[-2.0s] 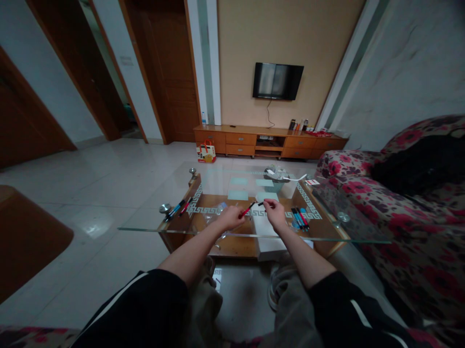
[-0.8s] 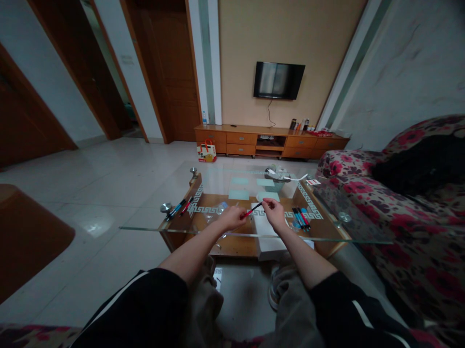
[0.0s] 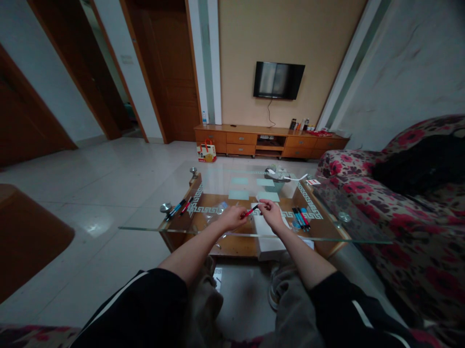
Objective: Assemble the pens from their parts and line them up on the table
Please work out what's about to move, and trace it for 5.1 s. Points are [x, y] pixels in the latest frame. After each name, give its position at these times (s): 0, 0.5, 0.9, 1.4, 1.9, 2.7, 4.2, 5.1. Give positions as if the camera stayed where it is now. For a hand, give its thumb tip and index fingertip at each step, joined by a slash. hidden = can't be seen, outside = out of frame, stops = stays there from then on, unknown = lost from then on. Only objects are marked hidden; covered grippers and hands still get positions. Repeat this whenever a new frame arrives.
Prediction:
left hand: [245, 218]/[245, 217] [247, 216]/[255, 208] [248, 212]/[253, 208] [249, 213]/[251, 210] stops
right hand: [259, 205]/[260, 202] [253, 211]/[254, 206] [256, 207]/[255, 205] [255, 207]/[255, 205] [255, 208]/[255, 206] [255, 209]/[255, 207] [256, 221]/[252, 219] [255, 210]/[254, 209]

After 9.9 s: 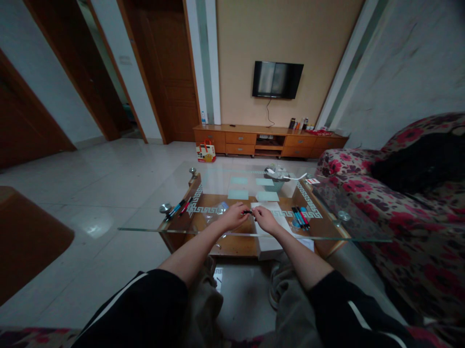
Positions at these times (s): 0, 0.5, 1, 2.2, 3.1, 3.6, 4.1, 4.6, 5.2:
red pen with black grip: [246, 212] [249, 210] [253, 209] hidden [304, 216] stops
red pen with black grip: [185, 206] [185, 206] [185, 206] [185, 206] [185, 206] [185, 206] [185, 206] [212, 197] [240, 210]
black pen grip sleeve: hidden hidden hidden hidden hidden hidden hidden [219, 191] [250, 211]
left hand: [249, 215]/[251, 213] [246, 216]/[252, 211] [249, 224]/[253, 214] [239, 222]/[242, 212] [207, 214]/[209, 210] [178, 217]/[175, 214] [184, 211]/[180, 215] [207, 205]/[205, 208] [234, 218]/[233, 220]
right hand: [253, 209]/[253, 216] [260, 202]/[259, 208] [257, 204]/[257, 209] unknown

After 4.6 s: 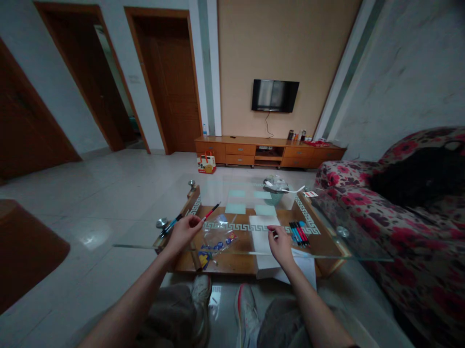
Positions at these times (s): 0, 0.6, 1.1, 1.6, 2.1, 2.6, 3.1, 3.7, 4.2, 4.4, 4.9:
red pen with black grip: [207, 216] [235, 231] stops
black pen grip sleeve: [215, 208] [246, 228] [245, 233] [246, 233] stops
left hand: [202, 223]/[200, 225] [229, 236]/[228, 238] [226, 233]/[227, 231] [226, 235]/[228, 231] [228, 238]/[230, 233] [229, 239]/[232, 234] [229, 238]/[231, 236] [228, 237]/[231, 236] [228, 237]/[231, 234] [228, 238]/[230, 235] [226, 234]/[228, 236]
right hand: [271, 232]/[268, 229] [253, 230]/[250, 228] [251, 233]/[251, 240] [253, 233]/[252, 239] [253, 232]/[251, 242] [254, 232]/[251, 244] [252, 234]/[249, 246] [252, 234]/[248, 247] [256, 231]/[255, 244] [255, 232]/[254, 244] [253, 233]/[251, 244]

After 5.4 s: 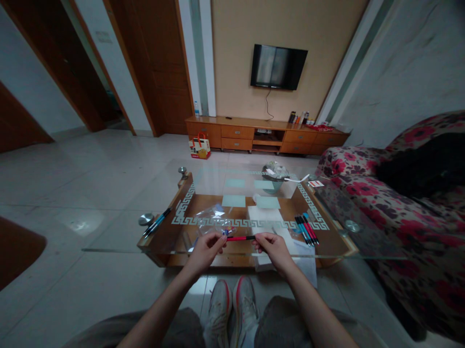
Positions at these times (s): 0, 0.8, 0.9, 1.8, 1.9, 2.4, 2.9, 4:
small pen tip cone: hidden hidden hidden hidden hidden [255, 235] [265, 229] [266, 234]
left hand: [227, 237]/[226, 244] [229, 241]/[230, 240] [229, 241]/[230, 242] [232, 245]/[231, 242] [231, 244]/[231, 244] [231, 242]/[233, 248] [228, 239]/[230, 243] [228, 240]/[231, 241]
right hand: [258, 236]/[254, 240] [258, 238]/[254, 235] [258, 238]/[254, 235] [258, 237]/[254, 237] [258, 237]/[254, 237] [257, 237]/[254, 235] [267, 232]/[263, 227] [269, 233]/[269, 226]

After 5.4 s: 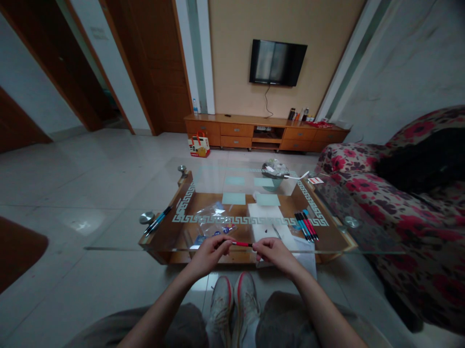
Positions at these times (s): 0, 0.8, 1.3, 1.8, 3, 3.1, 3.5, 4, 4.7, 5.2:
black pen grip sleeve: [253, 246] [266, 229] [275, 226] [272, 229] stops
right hand: [254, 244]/[254, 254] [269, 230]/[266, 226] [274, 229]/[272, 223] [274, 233]/[271, 223] [258, 240]/[254, 257] [257, 241]/[253, 258] [256, 243]/[254, 258] [255, 244]/[255, 258] [254, 245]/[253, 248] [256, 243]/[253, 241]

